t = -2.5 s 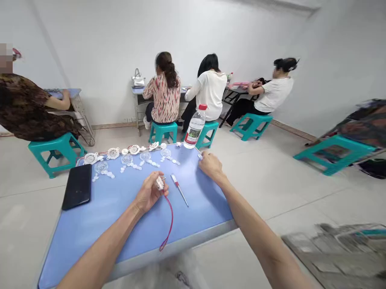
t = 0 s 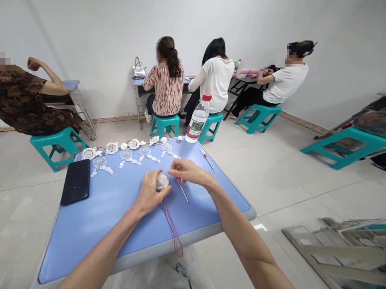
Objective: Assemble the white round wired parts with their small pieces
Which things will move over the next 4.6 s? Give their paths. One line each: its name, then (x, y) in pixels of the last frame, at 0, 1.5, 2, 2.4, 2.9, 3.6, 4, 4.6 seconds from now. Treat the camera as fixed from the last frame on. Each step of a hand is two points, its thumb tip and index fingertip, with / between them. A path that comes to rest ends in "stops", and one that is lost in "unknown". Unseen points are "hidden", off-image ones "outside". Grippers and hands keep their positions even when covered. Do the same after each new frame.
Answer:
small screwdriver with clear and red handle: (182, 189) (173, 165) (172, 167) (171, 166) (168, 169) stops
left hand: (171, 187)/(166, 172) (172, 192)/(166, 177) (170, 190)/(165, 176) (170, 189)/(165, 176) (170, 190)/(165, 177) (170, 190)/(165, 178) stops
right hand: (166, 173)/(172, 173) (174, 154)/(176, 151) (177, 157)/(181, 147) (173, 163)/(174, 151) (169, 168)/(168, 157) (168, 165)/(169, 155) (168, 166)/(168, 157) (170, 164)/(170, 162)

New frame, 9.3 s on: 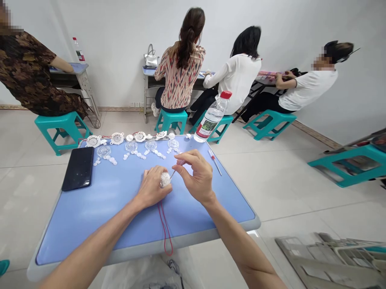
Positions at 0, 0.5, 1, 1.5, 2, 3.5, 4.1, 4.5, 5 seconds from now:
right hand: (176, 163)/(173, 158) (177, 165)/(173, 156) (180, 163)/(174, 156) (175, 164)/(174, 161) (177, 166)/(175, 155) (180, 163)/(177, 149) (181, 164)/(177, 153) (176, 165)/(173, 160) (177, 166)/(175, 155)

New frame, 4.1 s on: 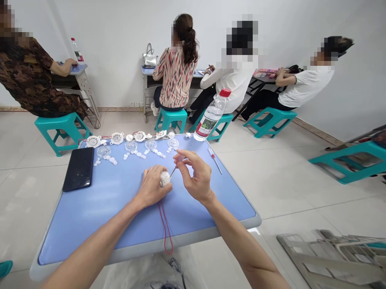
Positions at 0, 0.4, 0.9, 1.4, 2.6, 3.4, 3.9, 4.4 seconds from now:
small screwdriver with clear and red handle: (176, 167) (176, 167) (176, 167) (176, 166) (179, 165) (183, 188) (180, 190) (180, 190)
right hand: (180, 163)/(177, 152) (176, 164)/(172, 159) (177, 165)/(175, 154) (180, 164)/(175, 152) (187, 160)/(180, 148) (176, 172)/(171, 166) (169, 171)/(173, 175) (170, 174)/(169, 178)

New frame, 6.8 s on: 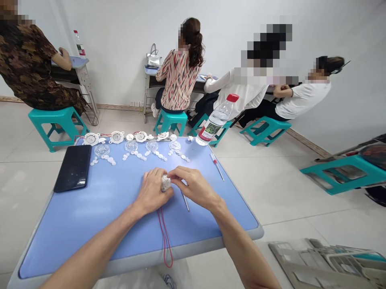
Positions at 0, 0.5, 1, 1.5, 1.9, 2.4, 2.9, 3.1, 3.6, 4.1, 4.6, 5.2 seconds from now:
left hand: (168, 187)/(170, 181) (168, 187)/(169, 181) (168, 187)/(170, 179) (167, 186)/(169, 178) (167, 185)/(168, 178) (167, 185)/(168, 178) (167, 185)/(168, 178) (167, 185)/(168, 178) (167, 186)/(168, 178) (168, 186)/(169, 178) (172, 189)/(168, 176) (162, 194)/(170, 177)
right hand: (173, 178)/(168, 180) (175, 180)/(168, 182) (176, 176)/(168, 177) (176, 169)/(172, 169) (194, 151)/(191, 149) (196, 147)/(191, 146) (194, 147)/(190, 144) (193, 146)/(190, 144) (193, 145)/(190, 144) (193, 146)/(191, 143) (174, 168)/(173, 168) (169, 181)/(165, 175)

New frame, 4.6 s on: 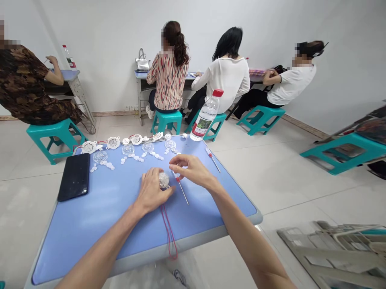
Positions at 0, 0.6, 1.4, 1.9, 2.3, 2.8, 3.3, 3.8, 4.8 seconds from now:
small screwdriver with clear and red handle: (181, 186) (181, 186) (181, 186) (174, 172) (172, 169) (162, 175) (158, 177) stops
left hand: (171, 187)/(166, 175) (162, 193)/(168, 176) (166, 191)/(169, 180) (166, 191)/(168, 178) (167, 191)/(171, 178) (169, 191)/(170, 176) stops
right hand: (170, 167)/(169, 166) (167, 180)/(163, 175) (171, 174)/(172, 170) (177, 175)/(172, 166) (188, 160)/(193, 146) (178, 170)/(183, 156) (176, 174)/(180, 162) stops

